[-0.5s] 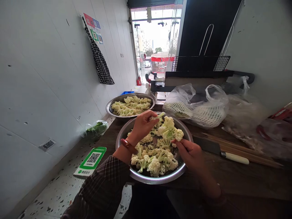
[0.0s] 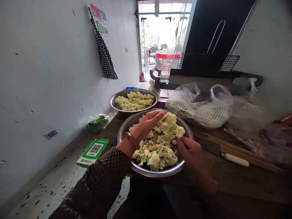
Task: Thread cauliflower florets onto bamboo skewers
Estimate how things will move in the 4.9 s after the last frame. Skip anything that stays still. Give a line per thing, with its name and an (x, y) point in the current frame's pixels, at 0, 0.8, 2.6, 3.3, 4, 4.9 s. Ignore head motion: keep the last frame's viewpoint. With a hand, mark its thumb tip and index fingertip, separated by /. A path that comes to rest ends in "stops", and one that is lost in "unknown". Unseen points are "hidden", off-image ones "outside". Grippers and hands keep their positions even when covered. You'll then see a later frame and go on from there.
bamboo skewer loaded with cauliflower: (172, 127) (177, 123) (175, 125) (167, 129) stops
left hand: (165, 114)/(167, 119) (161, 114)/(164, 117) (160, 131)/(161, 131) (158, 110)/(155, 111) (156, 110)/(155, 110) (158, 112)/(158, 112)
right hand: (176, 139)/(175, 147) (181, 138)/(177, 138) (181, 138)/(174, 138) (174, 142)/(173, 149) (174, 141)/(171, 145) (175, 141)/(179, 153)

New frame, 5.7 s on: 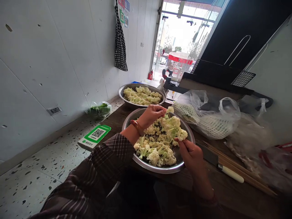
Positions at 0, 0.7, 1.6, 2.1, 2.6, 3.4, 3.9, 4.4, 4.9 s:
bamboo skewer loaded with cauliflower: (174, 127) (176, 126) (175, 127) (188, 121) (186, 122) (182, 123) (174, 125) stops
small white cauliflower floret: (170, 110) (173, 113) (174, 115) hidden hidden hidden hidden hidden hidden
thin cauliflower floret: hidden hidden hidden hidden hidden (164, 114) (163, 110) (166, 109) (167, 109)
left hand: (169, 111)/(167, 115) (172, 114)/(170, 116) (176, 113)/(172, 121) (166, 111)/(167, 115) (158, 129)/(161, 131) (167, 113)/(160, 111) (167, 110)/(168, 110) (166, 108)/(165, 110) (168, 109)/(166, 110)
right hand: (178, 141)/(180, 152) (179, 140)/(175, 142) (179, 140)/(176, 145) (189, 137)/(182, 139) (188, 139)/(182, 139) (185, 138)/(178, 140) (179, 140)/(174, 144) (178, 140)/(174, 145) (178, 139)/(175, 147)

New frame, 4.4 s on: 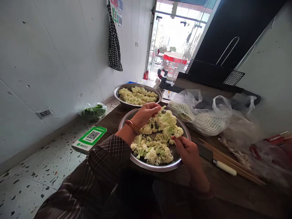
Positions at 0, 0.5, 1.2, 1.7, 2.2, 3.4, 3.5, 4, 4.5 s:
left hand: (162, 107)/(161, 110) (163, 108)/(162, 110) (164, 108)/(162, 109) (164, 109)/(162, 109) (165, 110)/(163, 110) stops
right hand: (175, 138)/(171, 144) (174, 138)/(172, 145) (175, 138)/(174, 147) (175, 138)/(175, 148) (176, 138)/(172, 144) (174, 139)/(171, 137) (173, 139)/(171, 137) (173, 140)/(170, 139) (172, 139)/(169, 139)

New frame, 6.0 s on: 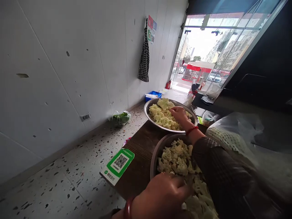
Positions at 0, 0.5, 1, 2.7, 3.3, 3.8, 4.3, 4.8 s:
thin bamboo skewer: hidden hidden hidden hidden hidden hidden outside (241, 168)
left hand: outside/(187, 197) (190, 205)/(186, 198) (191, 211)/(184, 195) unknown
right hand: (171, 111)/(169, 113) (173, 113)/(172, 114) (167, 116)/(168, 114) (256, 207)/(239, 195) (288, 203)/(277, 196) (283, 198)/(275, 196) (283, 174)/(264, 163) (241, 169)/(232, 147)

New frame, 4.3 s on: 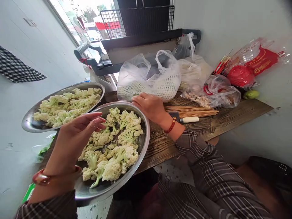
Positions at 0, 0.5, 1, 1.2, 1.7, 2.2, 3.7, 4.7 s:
thin bamboo skewer: (148, 102) (109, 119) (103, 121) (109, 120) (128, 128) (126, 123) (132, 123) (140, 119)
large cauliflower floret: hidden hidden hidden hidden hidden (105, 131) (120, 131) (98, 124)
left hand: (104, 118)/(103, 114) (109, 124)/(109, 122) (96, 122)/(99, 127) (97, 121)/(100, 124) (105, 144)/(106, 138) (98, 130)/(95, 129) (112, 124)/(120, 123) (90, 124)/(97, 117)
right hand: (133, 102)/(133, 100) (109, 120)/(96, 109) (107, 123)/(104, 120) (113, 122)/(115, 124) (127, 129)/(129, 130) (127, 124)/(126, 128) (125, 126)/(128, 127) (125, 123)/(120, 117)

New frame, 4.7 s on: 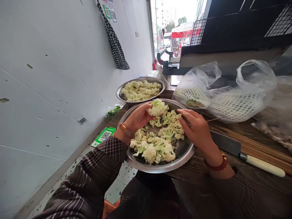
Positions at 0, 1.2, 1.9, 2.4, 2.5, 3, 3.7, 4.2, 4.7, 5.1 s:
thin bamboo skewer: (196, 123) (189, 120) (189, 120) (189, 120) (189, 120) (189, 120) (189, 120) hidden hidden hidden
large cauliflower floret: (157, 109) (154, 109) (153, 113) (151, 112) (151, 112) (155, 113) (159, 112) (153, 106) (154, 110) (154, 106)
cleaver with cream handle: (240, 153) (265, 160) (149, 105) (148, 106) (147, 106) (156, 109) (169, 101) (205, 101) (164, 111) (170, 108)
left hand: (154, 106)/(159, 103) (153, 105)/(156, 104) (158, 109)/(159, 110) unknown
right hand: (180, 119)/(177, 111) (269, 168)/(264, 160) (155, 113)/(152, 107) (155, 114)/(149, 107) (155, 114)/(150, 107) (155, 111)/(153, 108) (166, 103)/(165, 106) (195, 101)/(189, 107) (162, 115)/(165, 122) (166, 113)/(165, 118)

